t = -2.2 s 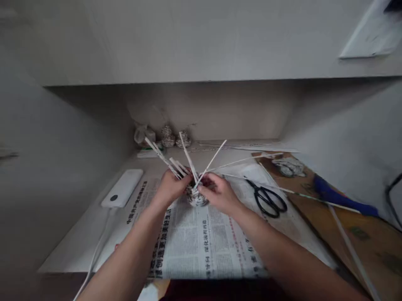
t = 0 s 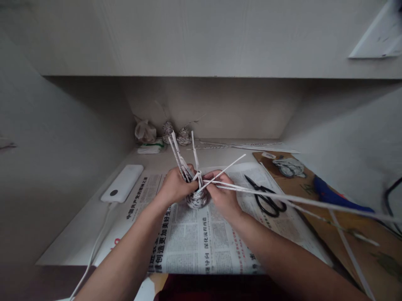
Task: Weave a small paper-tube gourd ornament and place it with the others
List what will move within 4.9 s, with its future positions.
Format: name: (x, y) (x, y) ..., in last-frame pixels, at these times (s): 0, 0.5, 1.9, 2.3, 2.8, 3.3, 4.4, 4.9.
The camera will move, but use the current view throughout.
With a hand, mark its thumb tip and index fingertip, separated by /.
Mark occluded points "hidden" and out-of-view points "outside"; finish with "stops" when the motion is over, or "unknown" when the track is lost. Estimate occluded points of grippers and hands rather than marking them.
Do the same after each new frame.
partly woven paper-tube gourd with protruding spokes: (197, 195) (194, 190) (197, 190) (197, 190) (197, 191) (200, 192) (212, 198) (209, 198)
left hand: (199, 181)/(196, 181) (191, 177)/(194, 172) (197, 183)/(197, 176) (194, 178)/(200, 176) (195, 181)/(200, 178) (196, 181)/(200, 179) (205, 184)/(204, 186) (206, 184)/(208, 187)
right hand: (205, 180)/(207, 178) (234, 153)/(229, 164) (203, 183)/(203, 178) (203, 185)/(203, 180) (204, 184)/(203, 181) (207, 183)/(208, 181) (222, 166)/(221, 174) (249, 150)/(250, 145)

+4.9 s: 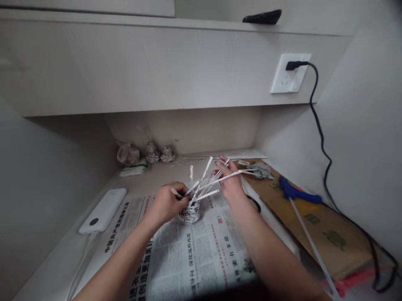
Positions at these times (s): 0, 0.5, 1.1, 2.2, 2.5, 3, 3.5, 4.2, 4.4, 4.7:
partly woven paper-tube gourd with protruding spokes: (190, 209) (187, 201) (187, 202) (188, 202) (188, 202) (189, 202) (189, 202) (187, 203) stops
left hand: (187, 196)/(188, 198) (182, 189)/(184, 189) (183, 191)/(185, 190) (184, 190)/(184, 191) (185, 190)/(183, 193) (186, 190)/(184, 193) (185, 189)/(184, 192) (185, 193)/(186, 191) (184, 193)/(186, 191) (183, 191)/(183, 190)
right hand: (219, 162)/(221, 157) (190, 189)/(191, 188) (188, 190)/(192, 188) (191, 191)/(194, 192) (190, 190)/(191, 186) (191, 193)/(192, 191) stops

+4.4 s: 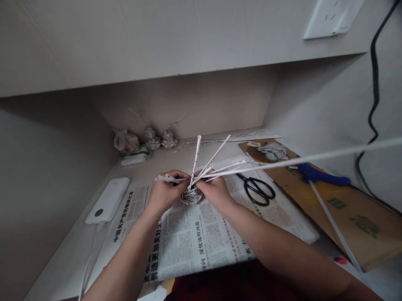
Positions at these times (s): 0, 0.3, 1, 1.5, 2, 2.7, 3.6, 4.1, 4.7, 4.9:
right hand: (193, 179)/(195, 176) (195, 178)/(195, 177) (198, 171)/(198, 164) (213, 156)/(224, 138) (195, 179)/(194, 176) (197, 178)/(197, 175) (196, 178)/(197, 176) (196, 175)/(197, 175) (194, 175)/(195, 174) (193, 176)/(194, 176)

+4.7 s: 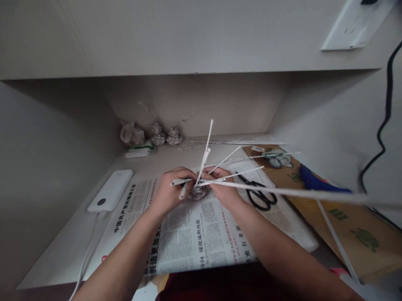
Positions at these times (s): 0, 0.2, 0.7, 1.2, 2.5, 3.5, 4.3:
partly woven paper-tube gourd with protruding spokes: (199, 190) (198, 189) (197, 189) (188, 177) (194, 164) (195, 182) (201, 184)
left hand: (192, 182)/(200, 181) (192, 180)/(196, 177) (193, 178)/(197, 174) (185, 167)/(184, 168) (188, 189)/(194, 183) (188, 170)/(190, 170) (194, 177)/(196, 176)
right hand: (200, 173)/(201, 172) (199, 174)/(199, 174) (200, 176)/(200, 175) (195, 184)/(193, 171) (202, 184)/(201, 164) (199, 175)/(198, 172) (201, 173)/(203, 172)

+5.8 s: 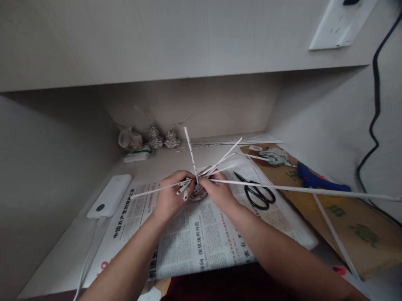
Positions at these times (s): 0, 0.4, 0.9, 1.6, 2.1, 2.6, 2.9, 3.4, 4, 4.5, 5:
partly woven paper-tube gourd with protruding spokes: (198, 190) (200, 190) (196, 192) (195, 192) (194, 193) (194, 193) (194, 193) (193, 180) (195, 182) (197, 187) (201, 188)
left hand: (194, 182)/(197, 181) (197, 184)/(197, 185) (190, 181)/(191, 181) (188, 179)/(189, 180) (190, 179)/(192, 171) (189, 180)/(193, 174) (189, 180)/(193, 175) (186, 176)/(189, 172) (190, 180)/(194, 170) (192, 180)/(196, 174) (195, 182)/(201, 180)
right hand: (199, 177)/(200, 177) (203, 176)/(204, 178) (198, 180)/(198, 176) (196, 178)/(195, 173) (199, 177)/(199, 176) (200, 181)/(198, 175) (199, 181)/(196, 177) (199, 178)/(200, 172) (199, 178)/(197, 175) (201, 175)/(199, 176) (205, 166)/(203, 174)

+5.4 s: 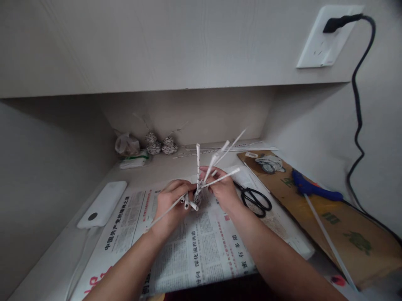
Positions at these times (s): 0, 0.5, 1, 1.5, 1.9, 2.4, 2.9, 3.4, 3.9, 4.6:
partly woven paper-tube gourd with protruding spokes: (198, 196) (195, 198) (192, 198) (190, 198) (189, 198) (188, 199) (189, 198) (188, 198) (186, 198) (188, 200)
left hand: (192, 191)/(199, 189) (189, 190)/(196, 187) (185, 190)/(192, 188) (186, 185)/(189, 178) (186, 184)/(190, 182) (184, 185)/(190, 182) (184, 185)/(186, 185) (181, 188)/(185, 184) (178, 184)/(180, 184) (182, 183)/(181, 184)
right hand: (201, 175)/(201, 170) (196, 181)/(196, 179) (193, 186)/(194, 186) (194, 186)/(196, 184) (193, 188)/(193, 185) (191, 188)/(193, 187) (192, 189)/(195, 187) (221, 169)/(215, 169) (206, 172)/(205, 166) (190, 186)/(192, 187)

